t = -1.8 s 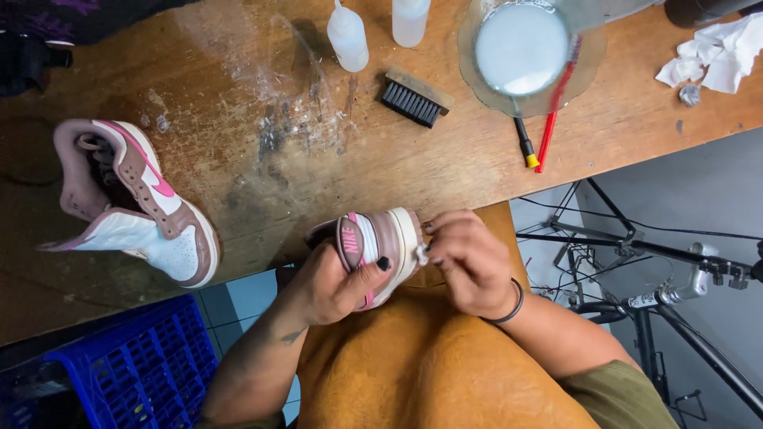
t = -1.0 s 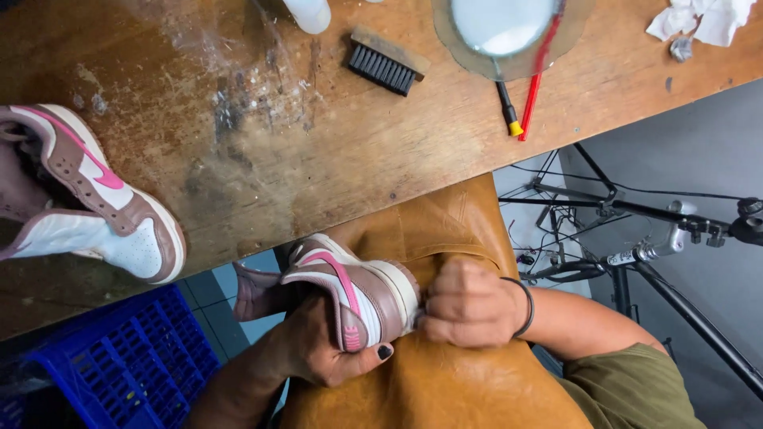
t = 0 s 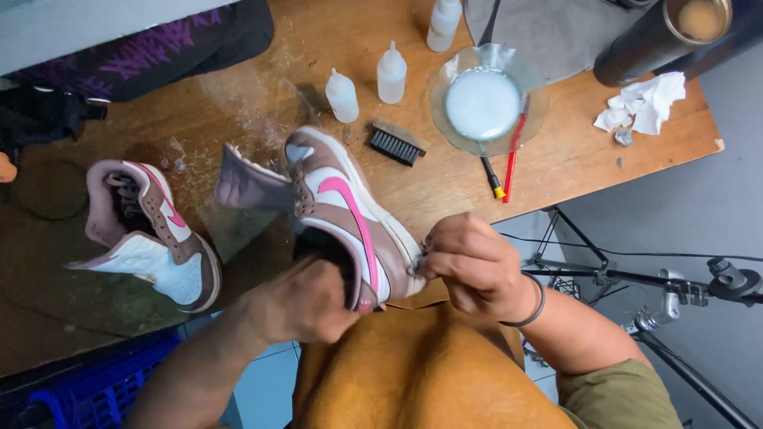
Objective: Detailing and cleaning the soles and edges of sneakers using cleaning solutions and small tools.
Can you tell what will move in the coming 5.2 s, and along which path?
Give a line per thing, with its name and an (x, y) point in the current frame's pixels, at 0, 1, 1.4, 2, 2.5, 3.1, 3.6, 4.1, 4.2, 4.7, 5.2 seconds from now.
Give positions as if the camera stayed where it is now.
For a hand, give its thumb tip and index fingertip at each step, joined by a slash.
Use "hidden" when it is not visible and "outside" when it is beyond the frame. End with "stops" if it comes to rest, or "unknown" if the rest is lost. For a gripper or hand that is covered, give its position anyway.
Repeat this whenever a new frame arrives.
pink, brown and white sneaker: (346, 214) (318, 208) (320, 203) (320, 201) (323, 218) (329, 226) (326, 223) stops
small white cleaning wad: (416, 267) (385, 233) (394, 233) (386, 223) (384, 255) (352, 234) (348, 236) (339, 222) (340, 231) (339, 228) (349, 247)
left hand: (373, 305)/(350, 306) (391, 268)/(367, 288) (387, 259)/(365, 284) (380, 256)/(361, 272) (352, 245)/(333, 219) (340, 267)/(337, 245) (336, 260)/(338, 231) (345, 268)/(342, 247) (343, 265)/(341, 245) (343, 267)/(340, 250) (336, 264)/(333, 263)
right hand: (436, 260)/(422, 279) (396, 230)/(387, 234) (407, 229)/(397, 237) (400, 222)/(389, 229) (394, 255)/(388, 260) (358, 230)/(354, 235) (347, 231)/(354, 239) (345, 236)/(344, 235) (346, 243)/(346, 241) (349, 241)/(345, 239) (349, 250)/(352, 255)

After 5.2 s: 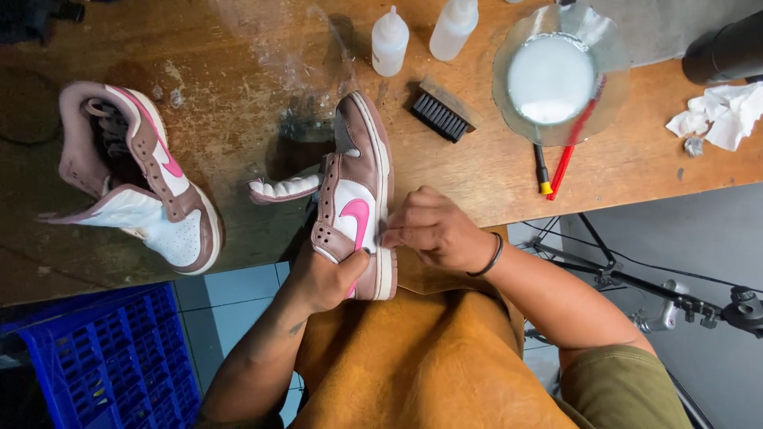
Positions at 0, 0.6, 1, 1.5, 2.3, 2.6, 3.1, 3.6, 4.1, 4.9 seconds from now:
pink, brown and white sneaker: (356, 197) (350, 215) (356, 235) (355, 235) (361, 254) (364, 259) (365, 263) (376, 253) (358, 271) (356, 271)
small white cleaning wad: (381, 236) (379, 223) (389, 189) (385, 206) (408, 196) (406, 194) (416, 184) (420, 185) (440, 204) (417, 222)
left hand: (361, 249)/(357, 247) (354, 268)/(353, 265) (360, 291)/(347, 298) (356, 292)/(338, 298) (350, 312)/(359, 298) (351, 316)/(340, 322) (319, 324)/(363, 273) (428, 304)/(417, 230) (417, 271)/(381, 188) (419, 262)/(383, 189)
right hand: (383, 241)/(383, 244) (392, 235)/(384, 223) (400, 199)/(393, 191) (405, 221)/(383, 209) (434, 196)/(412, 201) (434, 203)/(409, 197) (423, 181)/(420, 187) (427, 185)/(425, 188) (449, 201)/(442, 206) (431, 241)/(418, 235)

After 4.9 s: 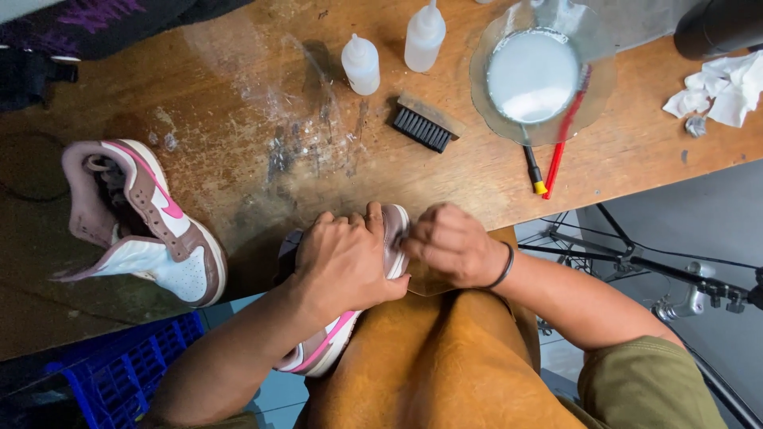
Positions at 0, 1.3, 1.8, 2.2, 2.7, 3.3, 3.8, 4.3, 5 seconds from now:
pink, brown and white sneaker: (352, 292) (341, 295) (350, 295) (349, 293) (349, 294) (347, 296) (359, 295) (379, 295) (382, 290)
small white cleaning wad: (402, 241) (388, 241) (390, 261) (385, 271) (396, 236) (396, 238) (420, 235) (407, 275) (397, 299)
left hand: (413, 277)/(371, 207) (371, 222)/(357, 186) (385, 222)/(361, 192) (386, 219)/(362, 189) (383, 219)/(360, 192) (382, 217)/(360, 191) (416, 300)/(373, 209) (410, 310)/(380, 244) (413, 308)/(379, 247)
right hand: (416, 260)/(406, 253) (403, 249)/(392, 249) (394, 270)/(391, 266) (387, 281)/(390, 280) (402, 244)/(399, 243) (403, 248)/(401, 248) (430, 230)/(425, 237) (424, 278)/(414, 286) (426, 318)/(402, 304)

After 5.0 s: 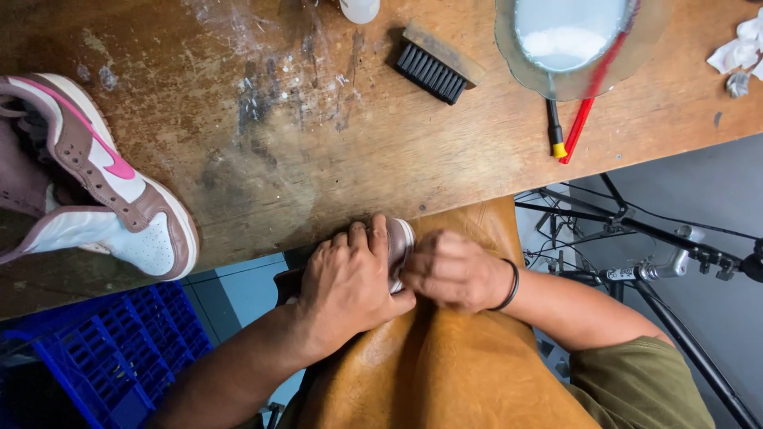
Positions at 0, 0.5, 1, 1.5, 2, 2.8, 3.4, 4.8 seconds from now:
small white cleaning wad: (399, 281) (397, 285) (398, 279) (414, 245) (409, 252) (409, 257) (409, 242) (452, 279)
left hand: (413, 284)/(375, 217) (416, 287)/(375, 218) (415, 284)/(375, 217) (413, 289)/(371, 218) (406, 284)/(377, 214) (406, 288)/(376, 215) (412, 291)/(371, 221) (439, 302)/(443, 270)
right hand: (434, 307)/(404, 285) (426, 311)/(407, 294) (431, 306)/(403, 287) (428, 247)/(410, 255) (438, 267)/(410, 258) (438, 276)/(410, 262) (423, 246)/(407, 252) (472, 288)/(451, 287)

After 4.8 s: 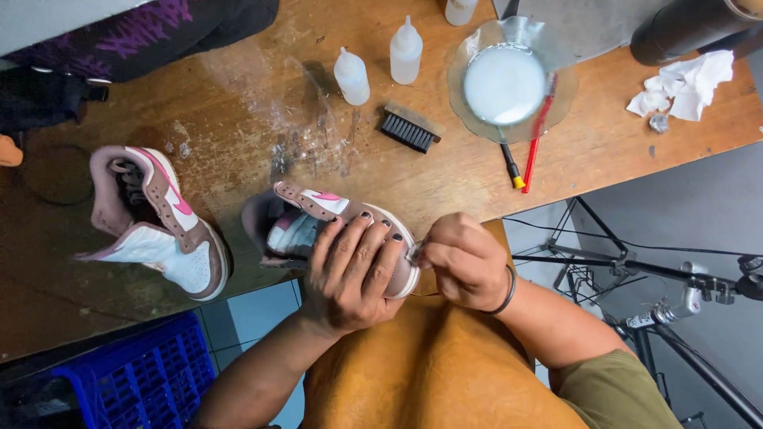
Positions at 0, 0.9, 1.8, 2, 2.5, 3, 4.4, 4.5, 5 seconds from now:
pink, brown and white sneaker: (346, 236) (350, 250) (325, 276) (325, 283) (235, 285) (270, 262) (397, 268) (399, 267) (389, 266)
small white cleaning wad: (415, 253) (424, 245) (339, 273) (322, 227) (352, 186) (402, 215) (453, 169) stops
small black screwdriver with yellow cap: (511, 166) (511, 166) (511, 166) (511, 166) (511, 166) (511, 166) (547, 221) (550, 228) (514, 219)
left hand: (402, 265)/(403, 238) (378, 321)/(387, 298) (340, 350)/(334, 356) (338, 359)/(331, 368) (252, 343)/(195, 343) (161, 300)/(169, 258) (364, 189)/(396, 185) (367, 186)/(396, 181) (356, 176)/(384, 173)
right hand: (429, 255)/(417, 262) (438, 239)/(430, 248) (364, 252)/(347, 276) (333, 223)/(325, 228) (358, 183)/(357, 189) (409, 207)/(410, 211) (558, 225)/(557, 222) (556, 223)/(561, 227) (499, 212)/(500, 214)

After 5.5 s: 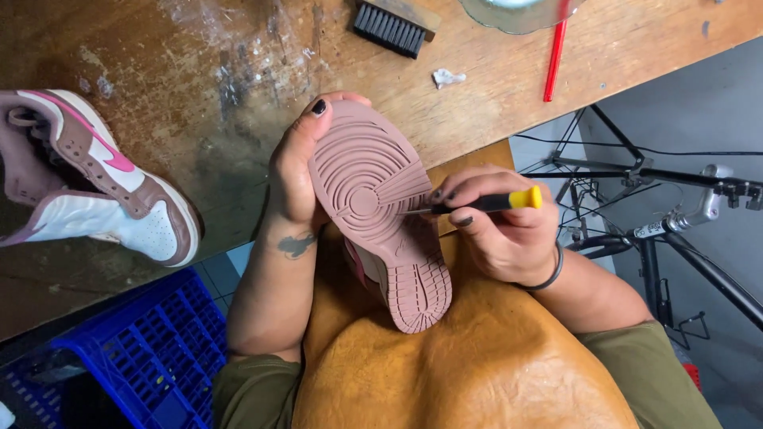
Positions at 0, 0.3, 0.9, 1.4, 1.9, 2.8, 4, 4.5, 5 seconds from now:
pink, brown and white sneaker: (379, 214) (374, 213) (361, 201) (368, 197) (364, 197) (363, 202) (360, 205) (275, 185) (52, 179)
small black screwdriver with yellow cap: (483, 204) (451, 229) (503, 281) (524, 260) (506, 266) (470, 283) (485, 262) (639, 58) (628, 4)
left hand: (321, 104)/(358, 97) (316, 103)/(353, 94) (296, 104)/(335, 106) (294, 106)/(334, 107) (293, 107)/(332, 106) (295, 113)/(337, 116) (288, 116)/(325, 113) (142, 141)/(184, 95) outside
right hand: (453, 210)/(455, 205) (414, 238)/(415, 234) (481, 293)/(477, 286) (496, 253)/(497, 253) (479, 271)/(480, 265) (442, 298)/(449, 289) (469, 274)/(470, 271) (627, 67)/(634, 81) (632, 29)/outside

